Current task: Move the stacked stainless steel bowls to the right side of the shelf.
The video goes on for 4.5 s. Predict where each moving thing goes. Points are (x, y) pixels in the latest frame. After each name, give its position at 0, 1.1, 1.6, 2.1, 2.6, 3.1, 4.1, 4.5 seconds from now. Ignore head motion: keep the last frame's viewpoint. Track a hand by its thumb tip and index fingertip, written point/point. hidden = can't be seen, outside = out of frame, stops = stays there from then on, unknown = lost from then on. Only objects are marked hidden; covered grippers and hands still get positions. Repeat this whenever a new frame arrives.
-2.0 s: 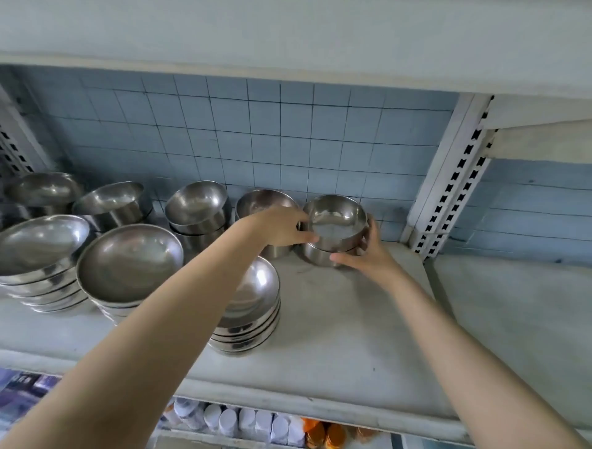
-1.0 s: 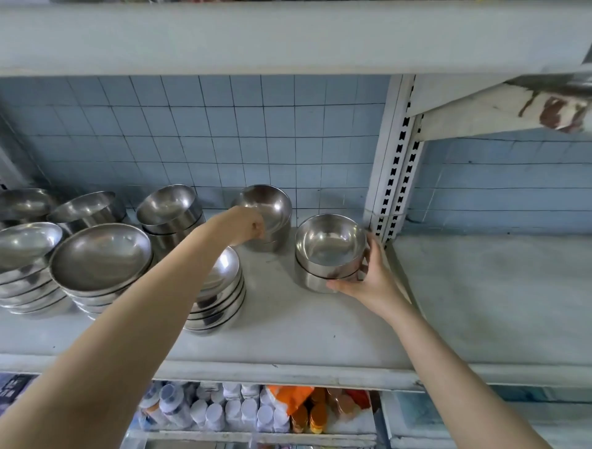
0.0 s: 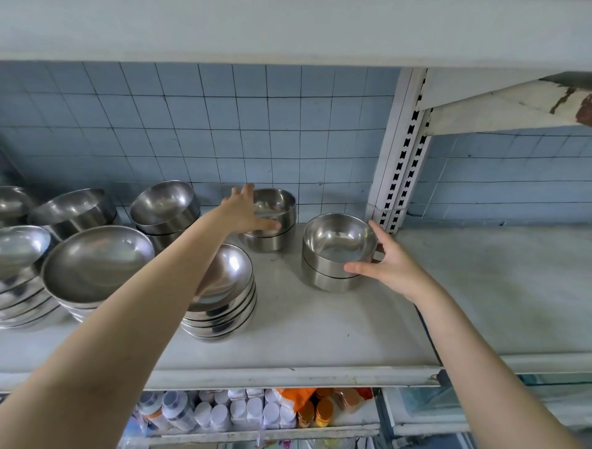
pair of stacked steel bowls: (338, 253) (340, 271) (341, 277) (331, 269) (330, 271) (323, 279) (285, 257) (281, 255)
stainless steel bowl: (269, 210) (346, 223) (347, 231) (339, 227) (338, 228) (327, 257) (287, 236) (283, 235)
stainless steel bowl: (269, 241) (269, 241) (269, 241) (274, 221) (254, 195) (361, 206) (273, 192) (260, 191)
left hand: (280, 227)/(250, 184) (350, 251)/(332, 189) (347, 261)/(334, 190) (278, 242)/(260, 197) (273, 217)/(258, 173) (351, 239)/(345, 173) (203, 203)/(184, 156) (187, 219)/(169, 174)
right hand: (341, 270)/(366, 218) (345, 278)/(358, 233) (340, 288)/(354, 239) (327, 283)/(353, 246) (326, 284)/(352, 248) (323, 292)/(343, 255) (270, 267)/(305, 237) (266, 263)/(301, 236)

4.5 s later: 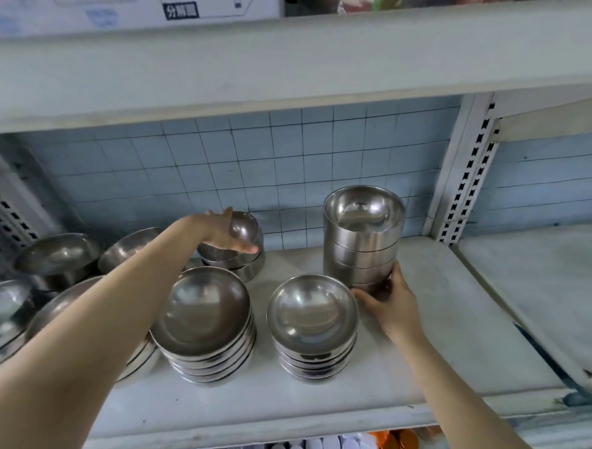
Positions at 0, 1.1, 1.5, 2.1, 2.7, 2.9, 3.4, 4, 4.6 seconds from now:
pair of stacked steel bowls: (359, 280) (354, 283) (353, 283) (361, 281) (355, 278) (354, 279) (371, 264) (403, 253) (394, 256)
stainless steel bowl: (362, 259) (358, 261) (357, 260) (363, 258) (357, 256) (356, 259) (377, 244) (409, 231) (402, 233)
stainless steel bowl: (364, 218) (361, 241) (361, 242) (367, 239) (358, 238) (362, 242) (382, 227) (407, 212) (404, 214)
stainless steel bowl: (231, 236) (375, 195) (361, 198) (370, 195) (366, 195) (366, 198) (391, 188) (410, 175) (407, 177)
stainless steel bowl: (244, 268) (244, 268) (244, 268) (241, 255) (235, 256) (231, 252) (247, 243) (367, 254) (407, 307)
left hand: (258, 251)/(228, 206) (404, 212)/(377, 152) (404, 213)/(373, 153) (266, 257)/(239, 246) (264, 262)/(233, 249) (258, 260)/(229, 248) (279, 253)/(251, 224) (400, 276)/(366, 225) (443, 333)/(402, 268)
right hand: (347, 290)/(375, 257) (348, 290)/(384, 254) (349, 291)/(386, 253) (366, 226)/(419, 177) (368, 223)/(411, 178) (356, 259)/(398, 207) (375, 265)/(412, 221) (408, 253)/(424, 209) (412, 256)/(430, 204)

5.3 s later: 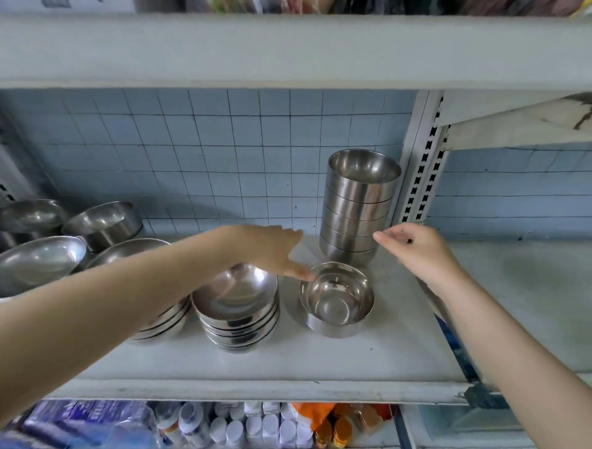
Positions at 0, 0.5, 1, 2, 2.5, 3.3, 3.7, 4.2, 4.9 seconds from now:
stainless steel bowl: (104, 224) (104, 224) (104, 224) (68, 159) (167, 227) (338, 249) (335, 286) (339, 308) (336, 317)
stainless steel bowl: hidden (137, 246) (137, 246) (141, 209) (239, 275) (252, 283) (244, 250) (333, 251) (331, 267)
left hand: (317, 276)/(302, 228) (115, 200)/(99, 210) (80, 205)/(75, 210) (69, 165)/(82, 162) (193, 313)/(152, 205) (232, 364)/(186, 251) (214, 299)/(178, 235) (341, 283)/(299, 222) (342, 307)/(307, 242)
right hand: (373, 233)/(377, 237) (190, 190)/(201, 184) (102, 207)/(144, 211) (107, 147)/(123, 158) (224, 229)/(228, 222) (348, 285)/(368, 237) (321, 315)/(352, 272) (331, 318)/(359, 261) (340, 324)/(361, 272)

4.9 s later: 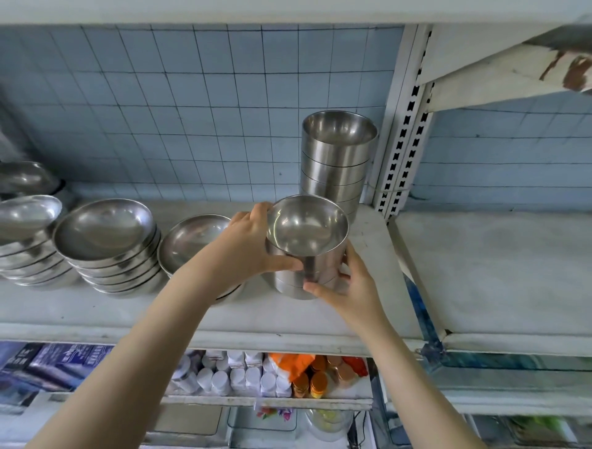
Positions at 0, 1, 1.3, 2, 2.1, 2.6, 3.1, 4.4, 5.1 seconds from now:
stainless steel bowl: (307, 233) (258, 237) stops
stainless steel bowl: (25, 180) (25, 180) (25, 180) (25, 180) (13, 177) (35, 175) outside (168, 285) (293, 209)
stainless steel bowl: (11, 199) (11, 199) (11, 199) (11, 199) (16, 192) (33, 197) outside (146, 350) (196, 179)
left hand: (302, 267)/(275, 205) (3, 259)/(37, 207) outside outside outside (16, 162)/(20, 171) outside (125, 362)/(186, 253) (196, 184)/(168, 143)
right hand: (303, 284)/(331, 236) (126, 199)/(138, 171) outside (13, 168)/(58, 179) (14, 168)/(53, 187) (38, 168)/(60, 184) outside/(20, 113) (142, 335)/(204, 260) (280, 240)/(323, 191)

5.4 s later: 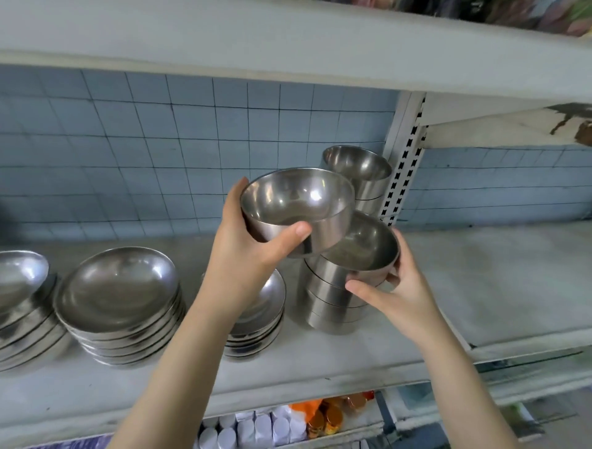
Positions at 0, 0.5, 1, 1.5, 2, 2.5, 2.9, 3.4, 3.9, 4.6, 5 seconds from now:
stainless steel bowl: (331, 320) (331, 320) (331, 320) (331, 320) (342, 324) (358, 400) outside outside (510, 300) (435, 251) (435, 248)
stainless steel bowl: (334, 308) (334, 308) (334, 308) (334, 308) (344, 311) (363, 379) (462, 431) outside (520, 289) (440, 237) (441, 234)
stainless steel bowl: (338, 293) (338, 293) (338, 293) (338, 293) (380, 293) (400, 414) outside outside (575, 275) (459, 220) (455, 218)
stainless steel bowl: (356, 253) (353, 278) (359, 279) (359, 279) (357, 277) (382, 347) (522, 409) outside (550, 257) (455, 204) (455, 203)
stainless steel bowl: (298, 210) (361, 230) (360, 228) (355, 229) (349, 227) (391, 281) (532, 335) outside (548, 214) (456, 176) (458, 175)
left hand: (312, 229)/(249, 172) (369, 246)/(319, 186) (384, 262)/(319, 195) (362, 270)/(299, 232) (319, 284)/(318, 287) (344, 362)/(321, 332) (490, 435)/(420, 364) outside/(570, 319) (533, 254)/(506, 254) (440, 203)/(425, 218) (442, 203)/(429, 213)
right hand: (343, 287)/(374, 224) (348, 292)/(372, 235) (386, 251)/(385, 207) (428, 223)/(376, 214) (402, 233)/(367, 242) (462, 325)/(400, 293) outside/(511, 341) outside (588, 219)/(550, 227) (486, 180)/(458, 192) (485, 181)/(456, 192)

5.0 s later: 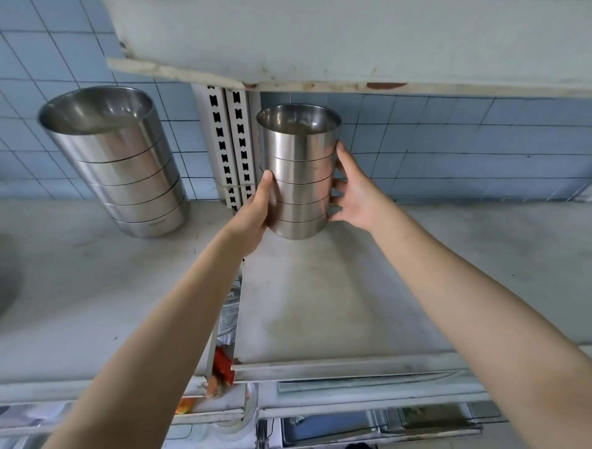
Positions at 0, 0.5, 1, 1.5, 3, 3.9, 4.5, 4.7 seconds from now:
pair of stacked steel bowls: (148, 217) (148, 217) (148, 217) (152, 225) (159, 315) outside (418, 287) (411, 253)
stainless steel bowl: (137, 192) (137, 192) (137, 192) (138, 201) (145, 293) outside (435, 264) (424, 229)
stainless steel bowl: (125, 170) (125, 170) (125, 170) (123, 178) (126, 270) outside (450, 240) (436, 206)
stainless steel bowl: (103, 124) (103, 124) (103, 124) (96, 128) (90, 204) outside (482, 186) (462, 158)
left hand: (274, 171)/(282, 183) (203, 240)/(202, 231) (79, 218)/(83, 216) (84, 189)/(103, 185) (95, 293)/(61, 263) outside/(422, 415) (423, 261)/(396, 231) (422, 228)/(380, 205)
right hand: (329, 142)/(323, 157) (328, 195)/(321, 203) (144, 147)/(171, 144) (121, 132)/(139, 148) (74, 260)/(185, 220) outside (556, 220)/(487, 202) (520, 181)/(466, 176)

